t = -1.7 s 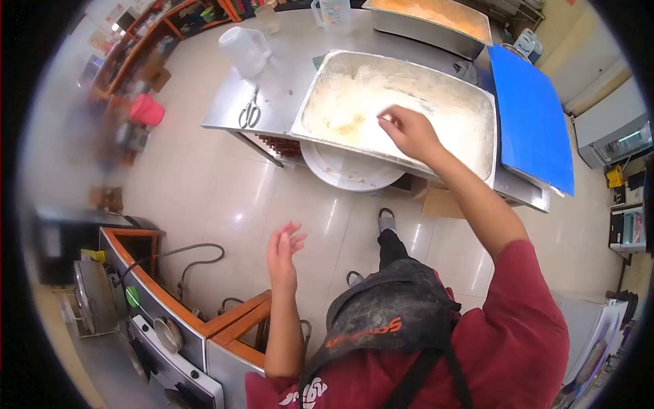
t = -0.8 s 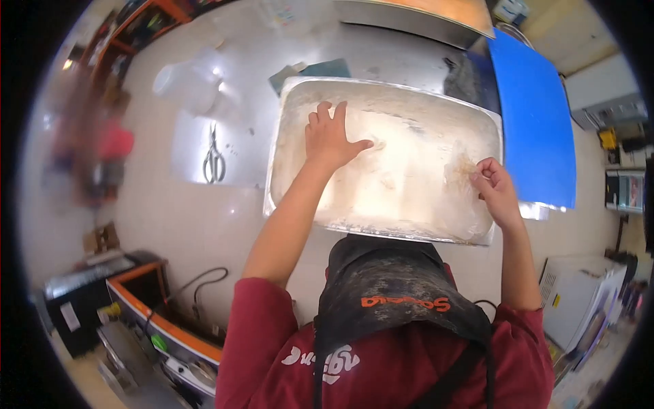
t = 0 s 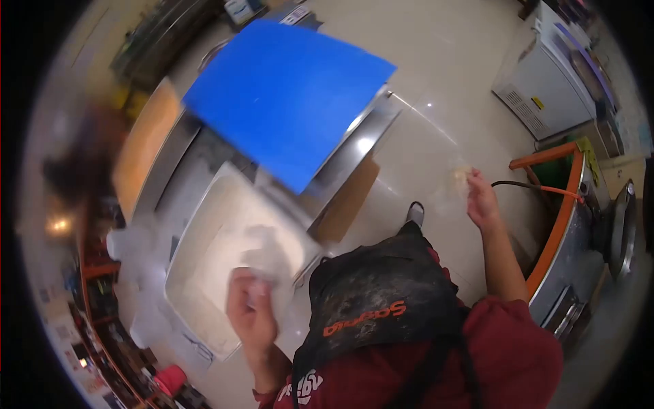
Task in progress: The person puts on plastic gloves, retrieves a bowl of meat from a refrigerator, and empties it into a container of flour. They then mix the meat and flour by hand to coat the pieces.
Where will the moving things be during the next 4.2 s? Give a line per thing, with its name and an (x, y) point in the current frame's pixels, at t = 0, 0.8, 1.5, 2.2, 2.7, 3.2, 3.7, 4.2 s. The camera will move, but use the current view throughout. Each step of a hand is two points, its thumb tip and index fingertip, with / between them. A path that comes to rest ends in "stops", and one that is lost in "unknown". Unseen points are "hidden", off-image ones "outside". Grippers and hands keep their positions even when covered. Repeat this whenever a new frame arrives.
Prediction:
crumpled floury plastic glove: (459, 179) (397, 75) hidden hidden hidden hidden hidden hidden
crumpled floury plastic glove: (262, 256) (375, 71) hidden hidden hidden hidden hidden hidden
clear plastic glove: hidden hidden hidden hidden (611, 131) (605, 106) (588, 73) (550, 20)
left hand: (263, 282)/(266, 289) (385, 72)/(378, 72) (421, 86)/(410, 87) (514, 49)/(508, 50) (562, 59)/(554, 59) (605, 105)/(601, 108) (584, 63)/(584, 65) (542, 17)/(541, 17)
right hand: (471, 177)/(468, 171) (450, 63)/(447, 59) (528, 174)/(528, 176) (596, 102)/(594, 104) (613, 134)/(612, 138) (610, 110)/(610, 112) (592, 82)/(592, 83) (550, 20)/(550, 20)

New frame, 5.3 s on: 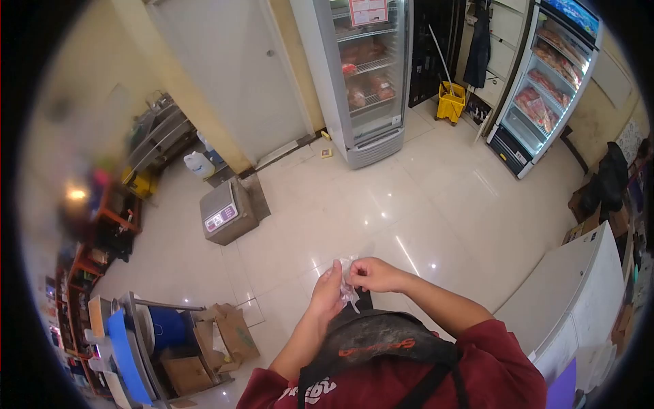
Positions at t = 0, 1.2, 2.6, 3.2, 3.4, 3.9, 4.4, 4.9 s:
clear plastic glove: (347, 283) (378, 91) (396, 87) (364, 85) (359, 88) (359, 87) (356, 93) (348, 93)
left hand: (335, 262)/(350, 270) (381, 93)/(379, 89) (373, 100)/(375, 99) (353, 92)/(360, 93) (346, 91)/(355, 92) (341, 88)/(360, 90) (342, 86)/(348, 93) (332, 89)/(351, 85)
right hand: (346, 281)/(352, 283) (381, 91)/(378, 88) (374, 88)/(374, 89) (361, 94)/(364, 94) (356, 94)/(357, 97) (357, 96)/(359, 98) (357, 100)/(358, 102) (349, 102)/(352, 105)

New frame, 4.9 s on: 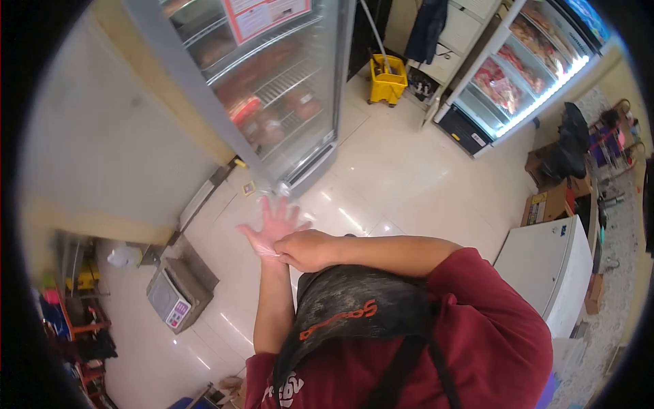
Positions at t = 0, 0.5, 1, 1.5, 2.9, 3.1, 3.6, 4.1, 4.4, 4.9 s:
clear plastic glove: (272, 227) (252, 268) hidden hidden hidden hidden hidden hidden hidden hidden
glass refrigerator door: (278, 63) (278, 63) (273, 61) (347, 38) (428, 13) stops
steel tray of bagged meat: hidden hidden hidden (184, 19) outside outside stops
left hand: (239, 225)/(269, 196) (220, 273)/(238, 236) (275, 384)/(286, 365) (272, 384)/(290, 371) (283, 318)/(303, 313) (286, 316)/(307, 311) (268, 298)/(283, 295) unknown
right hand: (283, 260)/(288, 257) (253, 254)/(251, 245) (198, 116)/(214, 99) (286, 165)/(309, 130) outside outside outside (289, 26)/(298, 32) outside outside

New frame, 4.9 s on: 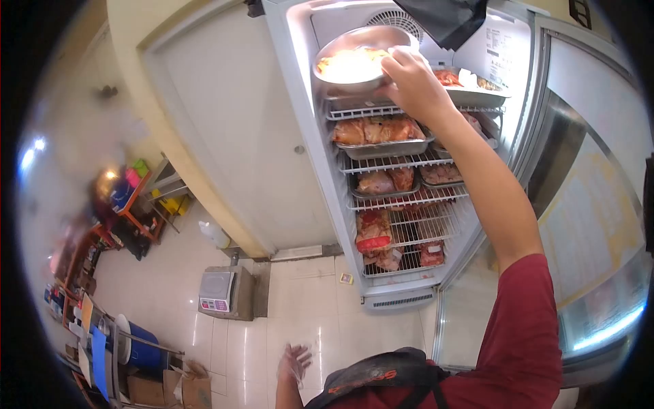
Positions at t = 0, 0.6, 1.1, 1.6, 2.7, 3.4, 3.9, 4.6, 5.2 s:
glass refrigerator door: (572, 230) (572, 230) (525, 268) (466, 277) hidden hidden hidden hidden hidden
round steel bowl: (364, 58) (348, 299) (241, 385) outside hidden hidden hidden hidden hidden
pile of raw meat pieces: (354, 64) (338, 309) (237, 387) outside hidden hidden hidden hidden hidden
left hand: (287, 345)/(301, 347) (298, 294)/(335, 293) (211, 395)/(229, 388) outside unknown
right hand: (379, 86)/(388, 69) (354, 353)/(349, 352) (423, 402)/(436, 396) (385, 394)/(397, 383) unknown

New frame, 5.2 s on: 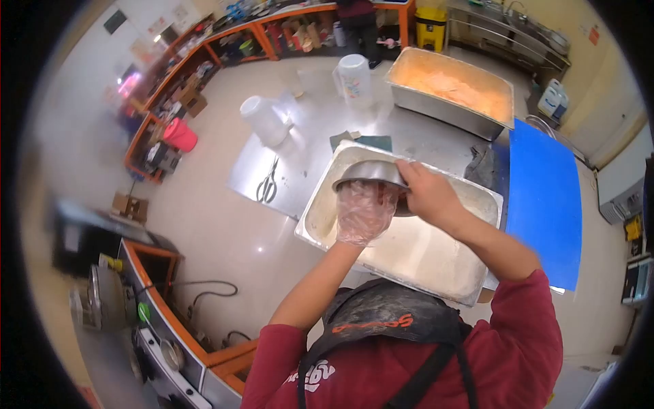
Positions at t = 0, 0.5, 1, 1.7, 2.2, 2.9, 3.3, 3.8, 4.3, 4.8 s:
round steel bowl: (374, 181) (396, 186) (398, 177) (422, 184) (453, 133) (448, 157) stops
pile of raw meat pieces: hidden (398, 212) (362, 209) (400, 215) (401, 207) (416, 228) (437, 244) stops
left hand: (388, 196)/(380, 184) (396, 231)/(401, 223) (418, 197)/(419, 175) (408, 217)/(408, 211) (425, 232)/(410, 243) (396, 215)/(413, 226) (544, 324)/(544, 326) (524, 349)/(516, 344) (579, 333)/(571, 333) (588, 367)/(582, 364)
right hand: (411, 190)/(401, 164) (421, 205)/(419, 176) (426, 201)/(433, 185) (451, 200)/(455, 178) (483, 139)/(486, 130) (511, 300)/(507, 294) outside outside outside unknown

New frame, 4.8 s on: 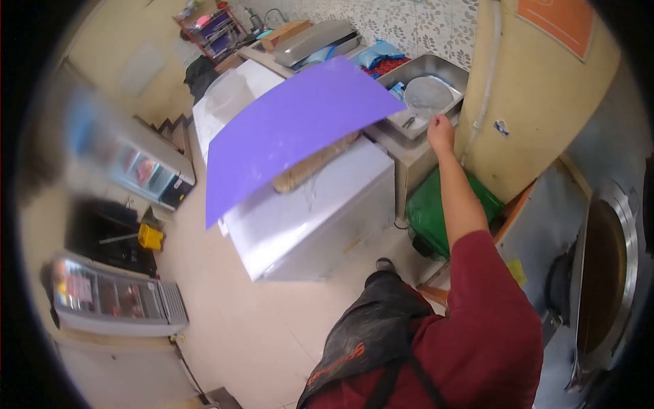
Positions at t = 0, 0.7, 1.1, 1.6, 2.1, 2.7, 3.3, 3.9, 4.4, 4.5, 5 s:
clear plastic glove: hidden (393, 103) (402, 102) (420, 80) (336, 203) (295, 251) outside outside outside outside hidden
left hand: (298, 367)/(306, 365) (273, 291)/(286, 297) (277, 271)/(288, 278) (292, 200)/(304, 211) (334, 203)/(334, 209) (272, 254)/(279, 263) outside outside outside outside unknown
right hand: (429, 118)/(432, 118) (392, 112)/(395, 116) (409, 90)/(410, 92) (429, 61)/(429, 68) (341, 196)/(342, 196) (293, 248)/(299, 252) outside outside outside outside unknown

